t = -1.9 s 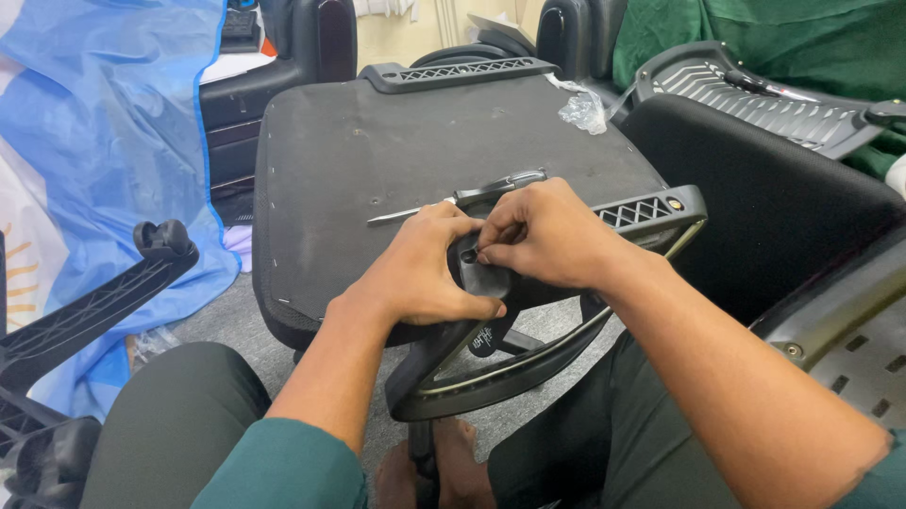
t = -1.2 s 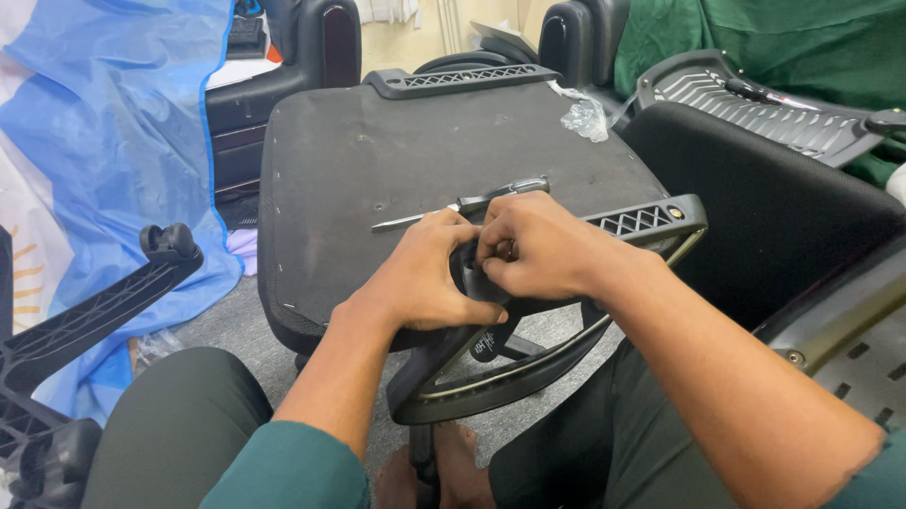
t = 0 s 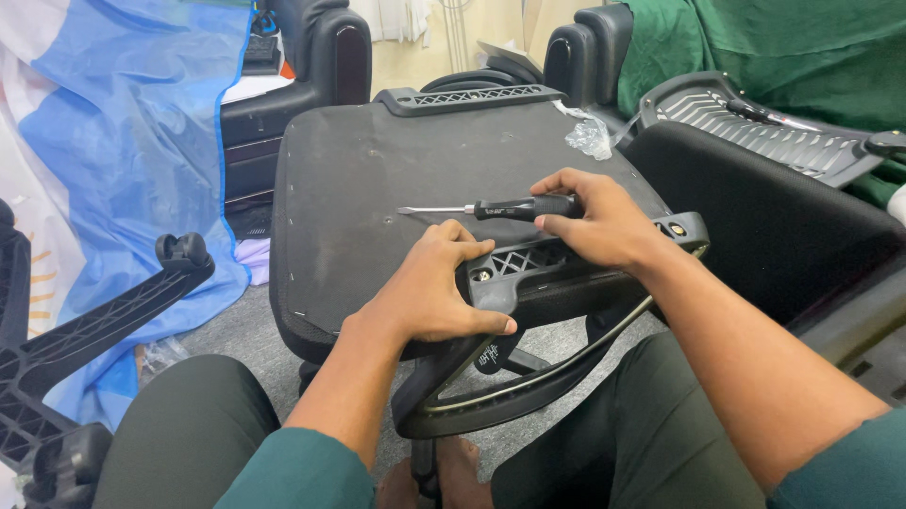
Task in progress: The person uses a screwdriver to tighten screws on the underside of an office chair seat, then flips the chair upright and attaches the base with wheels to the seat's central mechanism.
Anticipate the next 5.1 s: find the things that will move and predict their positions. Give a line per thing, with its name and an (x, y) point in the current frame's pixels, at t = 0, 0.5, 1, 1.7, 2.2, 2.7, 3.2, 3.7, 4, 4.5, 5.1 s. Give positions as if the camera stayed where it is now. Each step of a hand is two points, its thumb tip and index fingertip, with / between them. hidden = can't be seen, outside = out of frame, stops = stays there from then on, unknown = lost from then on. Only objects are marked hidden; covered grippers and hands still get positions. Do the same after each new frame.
black-handled screwdriver: (490, 209) (592, 201) (671, 173) (654, 161) (644, 160) (630, 159) (616, 163) (626, 163) (632, 166) (632, 166) (625, 168)
left hand: (505, 334)/(487, 247) (532, 271)/(514, 242) (585, 268)/(569, 240) (591, 270)/(572, 240) (591, 268)/(574, 240) (588, 271)/(572, 247) (585, 273)/(568, 246) (584, 273)/(568, 250) (586, 275)/(572, 248) (587, 262)/(576, 251) (587, 262)/(580, 251)
right hand: (544, 225)/(539, 197) (626, 203)/(635, 174) (711, 165)/(734, 123) (667, 132)/(694, 65) (653, 135)/(672, 66) (634, 136)/(644, 72) (613, 130)/(618, 100) (610, 114)/(638, 105) (619, 116)/(661, 118) (618, 114)/(649, 114) (616, 113)/(657, 123)

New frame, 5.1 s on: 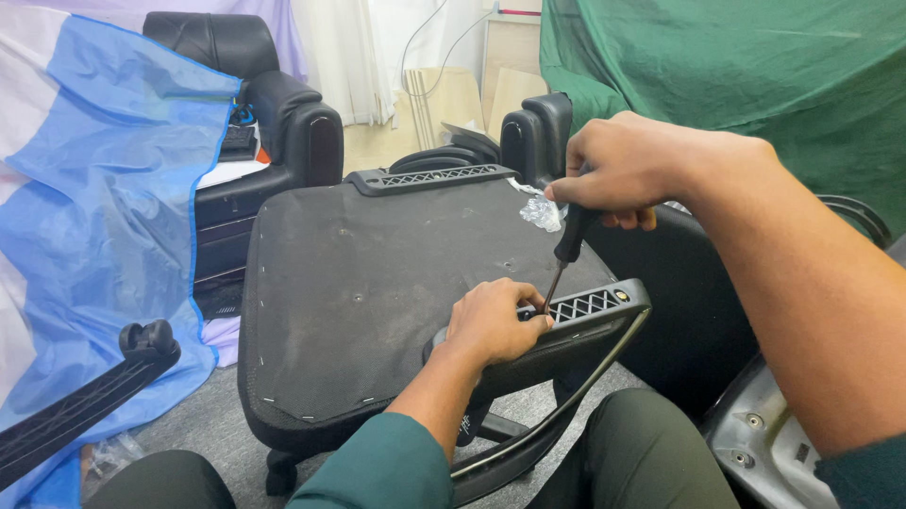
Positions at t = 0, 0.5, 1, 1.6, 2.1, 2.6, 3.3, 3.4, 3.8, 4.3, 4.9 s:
black-handled screwdriver: (571, 240) (579, 241) (578, 244) (584, 244) (574, 241) (585, 243) (583, 245) (581, 245) (587, 249) (581, 248) (580, 247)
left hand: (550, 322)/(544, 310) (551, 321)/(545, 306) (556, 325)/(545, 308) (552, 322)/(546, 306) (557, 333)/(539, 307) (556, 342)/(543, 304) (554, 342)/(541, 306) (554, 343)/(542, 305) (555, 343)/(544, 306) (559, 331)/(542, 307) (556, 346)/(540, 306)
right hand: (559, 193)/(597, 199) (566, 191)/(591, 189) (571, 204)/(571, 163) (573, 197)/(601, 190) (563, 203)/(581, 186) (581, 202)/(592, 183) (568, 189)/(618, 202) (575, 208)/(585, 191) (589, 199)/(631, 215) (579, 226)/(592, 207) (561, 210)/(611, 218)

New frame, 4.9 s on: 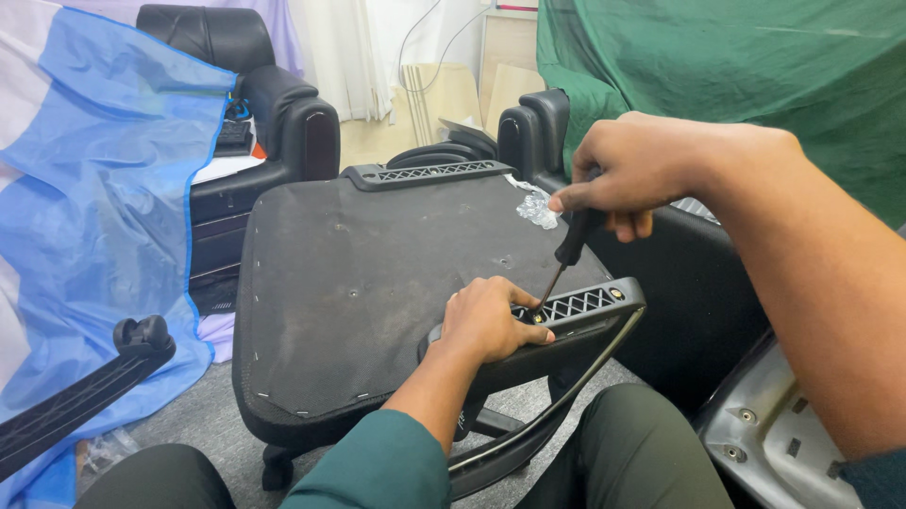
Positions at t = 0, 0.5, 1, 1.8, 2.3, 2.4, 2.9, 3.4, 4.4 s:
left hand: (551, 342)/(535, 303) (548, 318)/(536, 307) (546, 317)/(536, 306) (547, 318)/(536, 303) (548, 321)/(536, 305) stops
right hand: (554, 206)/(604, 215) (566, 220)/(579, 200) (546, 218)/(585, 211) (550, 211)/(600, 212) (568, 206)/(622, 220) (561, 218)/(593, 213) (568, 224)/(582, 212) (563, 231)/(572, 212) (556, 220)/(594, 223)

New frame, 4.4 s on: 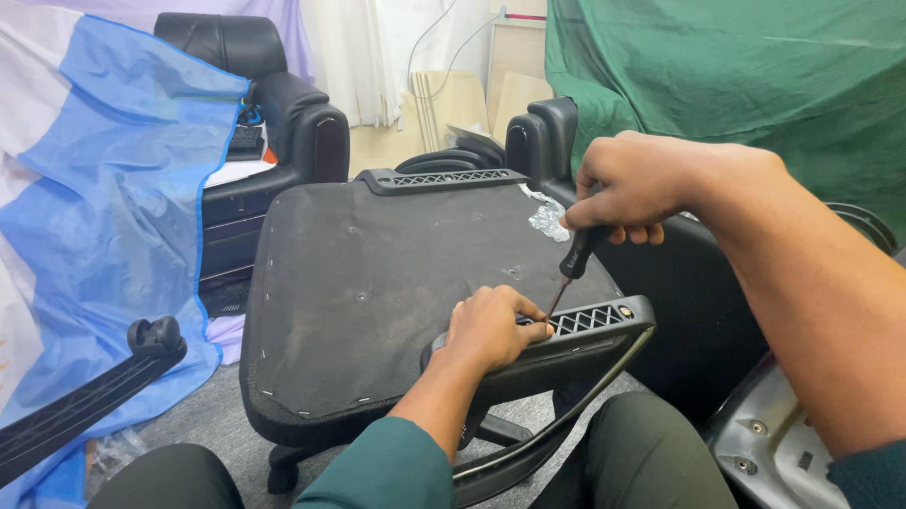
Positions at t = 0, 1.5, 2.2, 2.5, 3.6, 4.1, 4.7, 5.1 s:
black-handled screwdriver: (579, 256) (596, 287) (695, 290) (699, 304) (680, 302) (679, 307) (673, 311) (670, 295)
black office chair seat with armrests: (428, 294) (458, 296) (449, 301) stops
brass screw: (546, 322) (513, 397) stops
brass screw: (626, 311) (626, 311) (626, 311) (640, 401) (630, 397) (630, 400) (637, 405) (630, 398)
left hand: (552, 333)/(541, 319) (489, 411)/(489, 346) (628, 418)/(610, 374) (632, 403)/(619, 382) (623, 407)/(614, 387) (631, 416)/(621, 392) (639, 423)/(618, 400) (632, 414)/(614, 397)
right hand: (564, 227)/(602, 230) (611, 257)/(628, 249) (732, 256)/(736, 231) (737, 273)/(742, 242) (701, 229)/(721, 224) (699, 254)/(724, 254) (677, 244)/(706, 243) (688, 203)/(679, 187)

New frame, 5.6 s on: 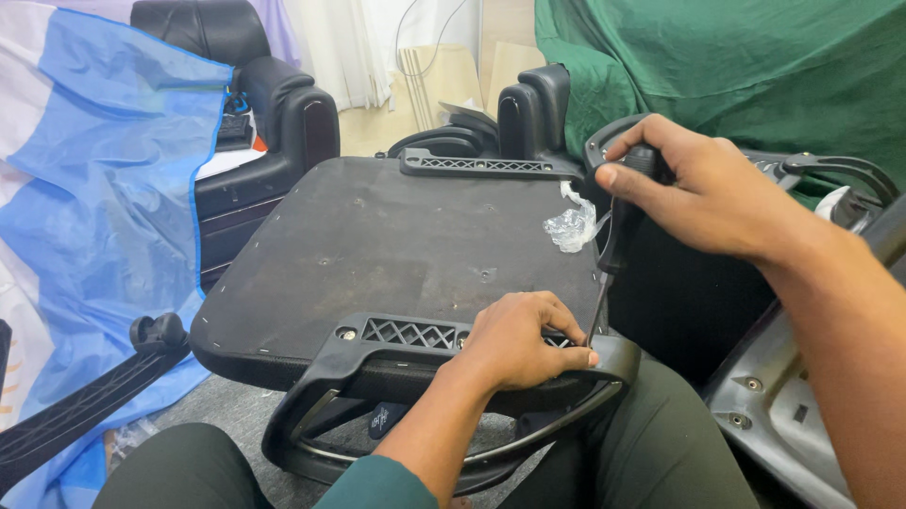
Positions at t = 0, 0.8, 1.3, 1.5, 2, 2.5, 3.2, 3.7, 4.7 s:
black-handled screwdriver: (614, 250) (622, 260) (631, 267) (627, 260) (639, 267) (626, 266) (635, 268) (633, 265) (627, 269)
right hand: (609, 186)/(615, 160) (627, 235)/(637, 207) (628, 205)/(664, 194) (629, 204)/(669, 202) (642, 230)/(683, 217) (618, 229)/(639, 217) (629, 216)/(660, 211) (642, 203)/(681, 205) (634, 214)/(671, 220)

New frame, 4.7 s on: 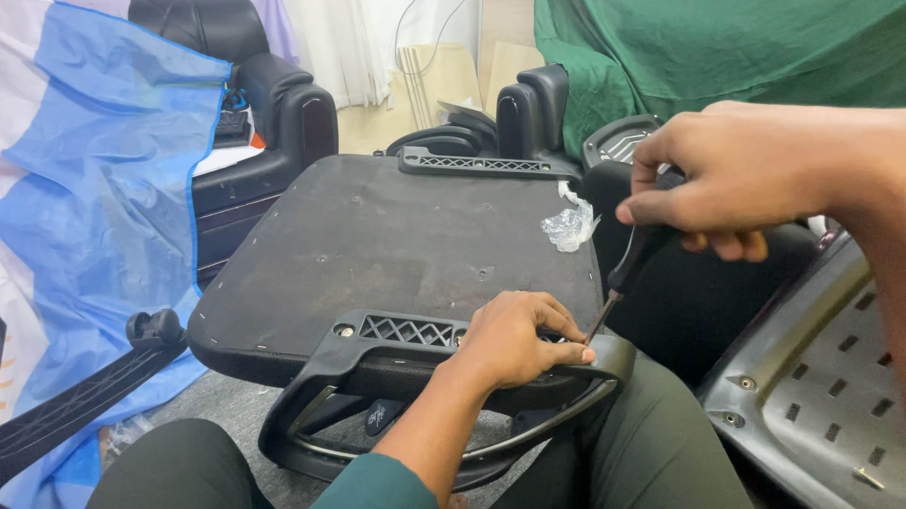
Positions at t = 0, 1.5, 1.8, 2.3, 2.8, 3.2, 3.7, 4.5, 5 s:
black-handled screwdriver: (627, 271) (628, 272) (622, 278) (615, 280) (614, 282) (617, 284) (618, 291) (619, 292) (629, 294)
right hand: (635, 216)/(672, 223) (632, 244)/(664, 216) (633, 232)/(700, 232) (624, 239)/(659, 240) (611, 187)/(631, 237) (623, 159)/(637, 207) (631, 149)/(670, 215) (650, 185)/(674, 227) (678, 187)/(690, 238)

